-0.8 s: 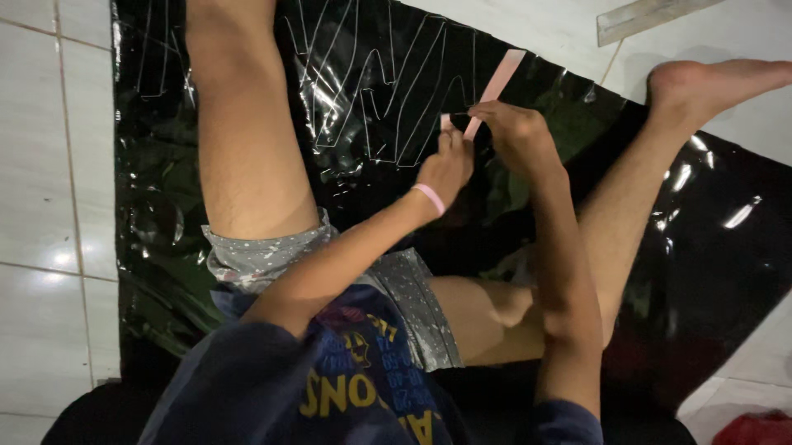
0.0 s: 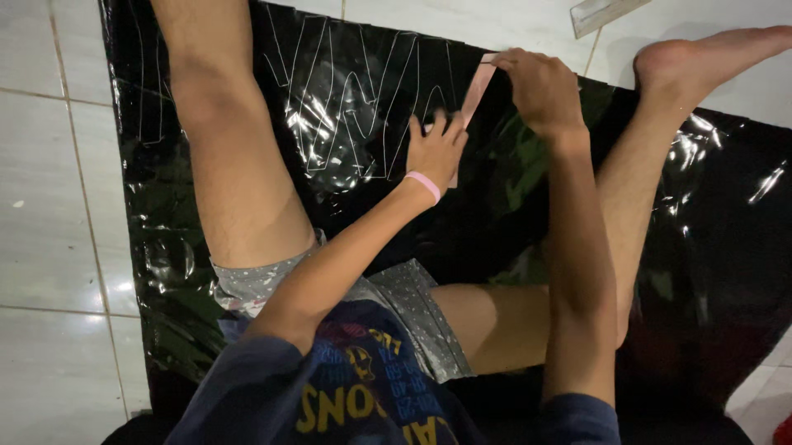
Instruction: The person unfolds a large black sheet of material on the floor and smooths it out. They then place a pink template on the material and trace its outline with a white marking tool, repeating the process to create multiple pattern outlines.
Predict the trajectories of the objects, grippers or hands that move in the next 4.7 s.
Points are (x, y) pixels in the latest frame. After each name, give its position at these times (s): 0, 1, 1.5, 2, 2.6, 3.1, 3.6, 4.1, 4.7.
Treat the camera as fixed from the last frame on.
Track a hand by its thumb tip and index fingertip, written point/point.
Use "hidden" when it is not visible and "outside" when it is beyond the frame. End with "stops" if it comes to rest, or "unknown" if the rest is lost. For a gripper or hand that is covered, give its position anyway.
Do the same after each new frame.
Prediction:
pink forked paper template: (470, 105) (470, 105) (470, 105) (406, 96) (533, 113) (507, 112) stops
thin marking tool: (491, 62) (463, 180) (455, 188) (568, 125) hidden hidden hidden hidden hidden
left hand: (450, 156)/(460, 127) (433, 173)/(468, 108) (434, 171)/(471, 109) (440, 143)/(448, 116) (472, 157)/(481, 111) (462, 178)/(493, 111) (457, 187)/(494, 110) stops
right hand: (512, 66)/(497, 62) (482, 195)/(466, 179) (479, 197)/(463, 189) (591, 148)/(580, 138) (513, 174)/(556, 118) (479, 174)/(531, 119) stops

